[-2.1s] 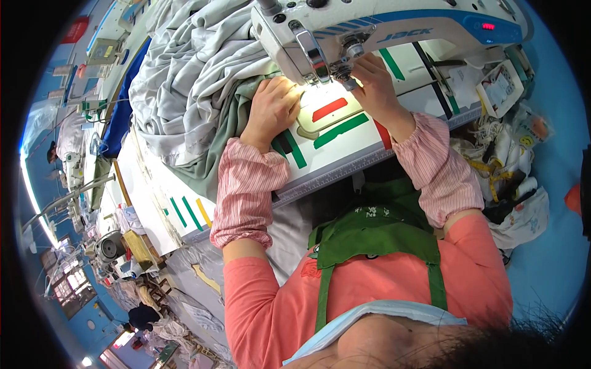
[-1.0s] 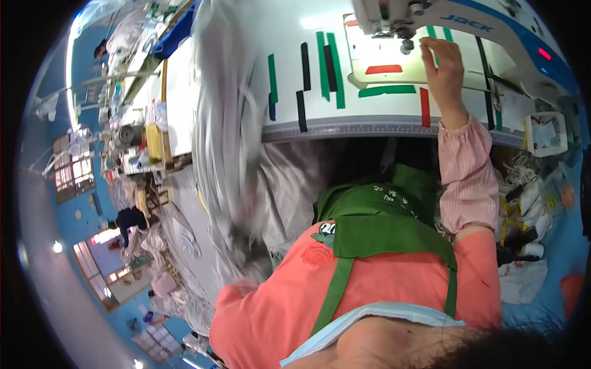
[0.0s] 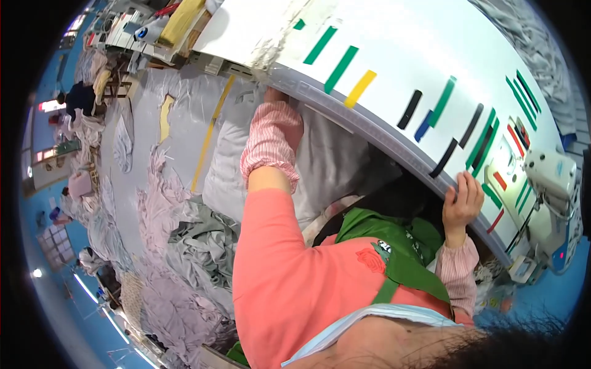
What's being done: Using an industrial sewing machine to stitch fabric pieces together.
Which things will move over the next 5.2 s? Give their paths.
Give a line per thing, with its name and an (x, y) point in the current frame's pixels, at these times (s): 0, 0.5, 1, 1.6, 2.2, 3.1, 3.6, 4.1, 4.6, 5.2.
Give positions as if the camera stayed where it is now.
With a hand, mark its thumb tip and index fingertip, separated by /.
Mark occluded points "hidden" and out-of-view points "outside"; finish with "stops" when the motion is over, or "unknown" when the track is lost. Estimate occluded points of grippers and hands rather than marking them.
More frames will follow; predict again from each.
gray and green fabric cover: (328, 157) (302, 138) (295, 137) (307, 131) (310, 138) (326, 204) (368, 263) (422, 236) (421, 216) (435, 217)
left hand: (281, 91)/(275, 82) (277, 94)/(273, 91) (284, 115)/(283, 108) (287, 87)/(284, 80) (304, 148)/(307, 141) (309, 211)/(323, 212) unknown
right hand: (452, 183)/(461, 173) (460, 185)/(469, 174) (460, 184)/(468, 171) (461, 184)/(469, 173) (459, 185)/(467, 175) (365, 217)/(363, 206) (456, 306)/(475, 298) (423, 250)/(422, 248) (417, 256)/(420, 250) (425, 252)/(428, 245)

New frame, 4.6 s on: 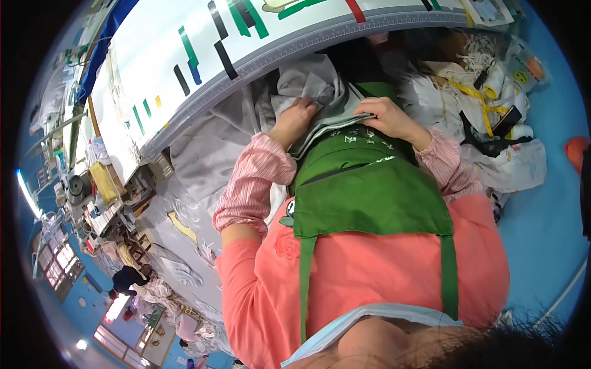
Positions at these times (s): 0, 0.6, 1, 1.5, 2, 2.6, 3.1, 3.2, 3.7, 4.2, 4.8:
gray and green fabric cover: (300, 97) (306, 84) (307, 79) (297, 81) (296, 75) (295, 78) (292, 81) (292, 80) (289, 94) (255, 104) (263, 101)
left hand: (308, 114)/(314, 108) (314, 101)/(312, 95) (313, 92)/(317, 86) (310, 90)/(316, 85) (314, 90)/(318, 89) (308, 97)/(312, 92) (305, 99)/(308, 93) (306, 100)/(309, 93) (284, 77)/(289, 76) (307, 86)/(310, 80) (316, 97)/(318, 88)
right hand: (364, 122)/(356, 114) (362, 111)/(356, 103) (350, 106)/(345, 98) (328, 90)/(327, 82) (325, 82)/(328, 63) (326, 91)/(332, 80) (330, 82)/(333, 78) (331, 79)/(333, 75) (333, 91)/(333, 87) (319, 80)/(318, 77) (333, 94)/(318, 80)

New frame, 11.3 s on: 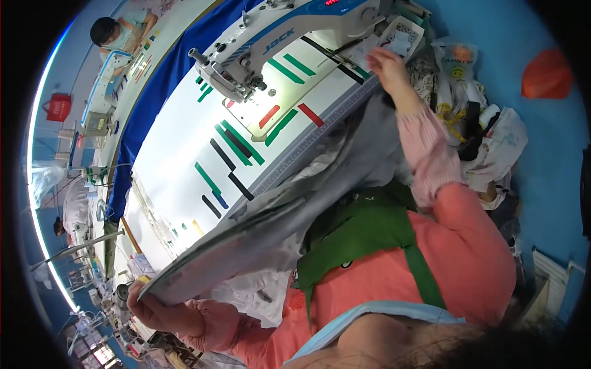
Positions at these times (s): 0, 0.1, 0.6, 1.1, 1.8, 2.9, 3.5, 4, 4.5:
gray and green fabric cover: (286, 212) (275, 212) (272, 223) (274, 227) (289, 217) (288, 220) (279, 230) (278, 229) (297, 209)
small dark thread snips: (349, 48) (349, 48) (336, 80) (309, 148) (331, 146) (372, 136) (389, 158) (385, 141) (362, 133)
left hand: (137, 294)/(136, 286) (136, 299)/(135, 293) (136, 306)/(136, 302) (135, 329)/(134, 323) (149, 354)/(149, 351) (223, 257)/(221, 254) (212, 256)/(211, 255) (212, 256)/(211, 257) (207, 262)/(206, 260)
right hand: (377, 53)/(373, 49) (355, 42)/(351, 40) (337, 71)/(333, 73) (311, 166)/(302, 158) (326, 150)/(323, 145) (369, 142)/(367, 140) (380, 169)/(381, 163) (377, 147)/(375, 142) (356, 140)/(357, 135)

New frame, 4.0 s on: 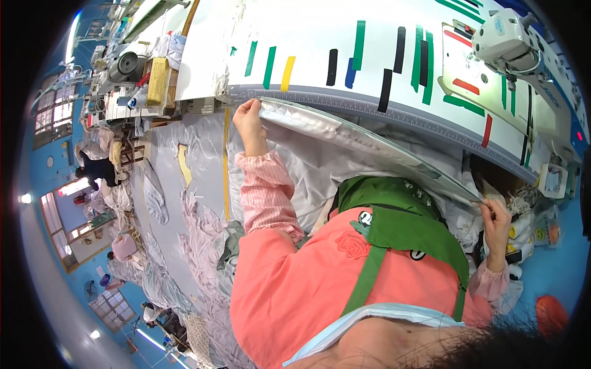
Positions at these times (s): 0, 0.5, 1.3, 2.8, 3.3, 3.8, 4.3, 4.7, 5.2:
gray and green fabric cover: (360, 152) (386, 156) (394, 149) (440, 178) (440, 176) (453, 183) (460, 176) (450, 183) (443, 173)
small dark thread snips: (489, 208) (489, 183) (488, 157) (455, 189) (455, 189) (455, 188) (462, 191) (541, 154) (543, 144)
left hand: (258, 99)/(255, 98) (245, 98)/(245, 96) (244, 100)/(243, 98) (431, 161)/(431, 155) (431, 157)/(431, 151) (439, 167)/(445, 166) (444, 157)/(448, 159) (441, 143)/(443, 143) (434, 127)/(438, 129)
right hand: (483, 206)/(486, 201) (481, 183)/(483, 180) (480, 157)/(483, 156) (446, 201)/(454, 186) (446, 199)/(452, 185) (446, 195)/(451, 182) (454, 189)/(452, 179) (537, 146)/(538, 142) (465, 186)/(464, 172)

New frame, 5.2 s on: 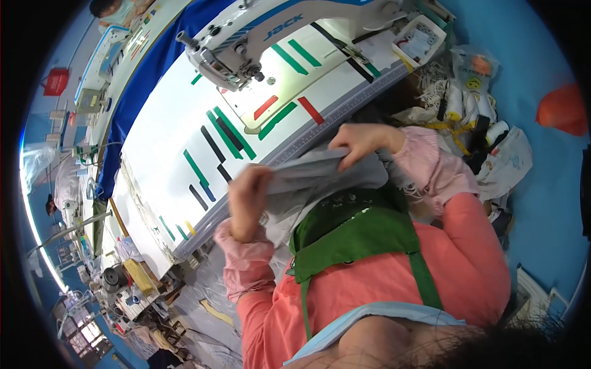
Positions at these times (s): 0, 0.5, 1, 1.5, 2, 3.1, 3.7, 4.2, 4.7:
gray and green fabric cover: (309, 184) (293, 155) (281, 160) (279, 159) (279, 163) (292, 149) (292, 144) (291, 151) (298, 165)
left hand: (263, 173)/(265, 172) (239, 124)/(237, 123) (242, 125)/(234, 121) (243, 126)/(236, 123) (242, 128)/(242, 122) (251, 110)/(251, 103) (248, 111)/(249, 103) (243, 104)/(243, 99) (262, 135)/(261, 131)
right hand: (340, 167)/(334, 156) (282, 93)/(273, 87) (259, 117)/(253, 110) (258, 119)/(255, 114) (249, 112)/(249, 108) (259, 91)/(269, 87) (267, 88)/(262, 86) (266, 90)/(264, 80) (290, 123)/(287, 115)

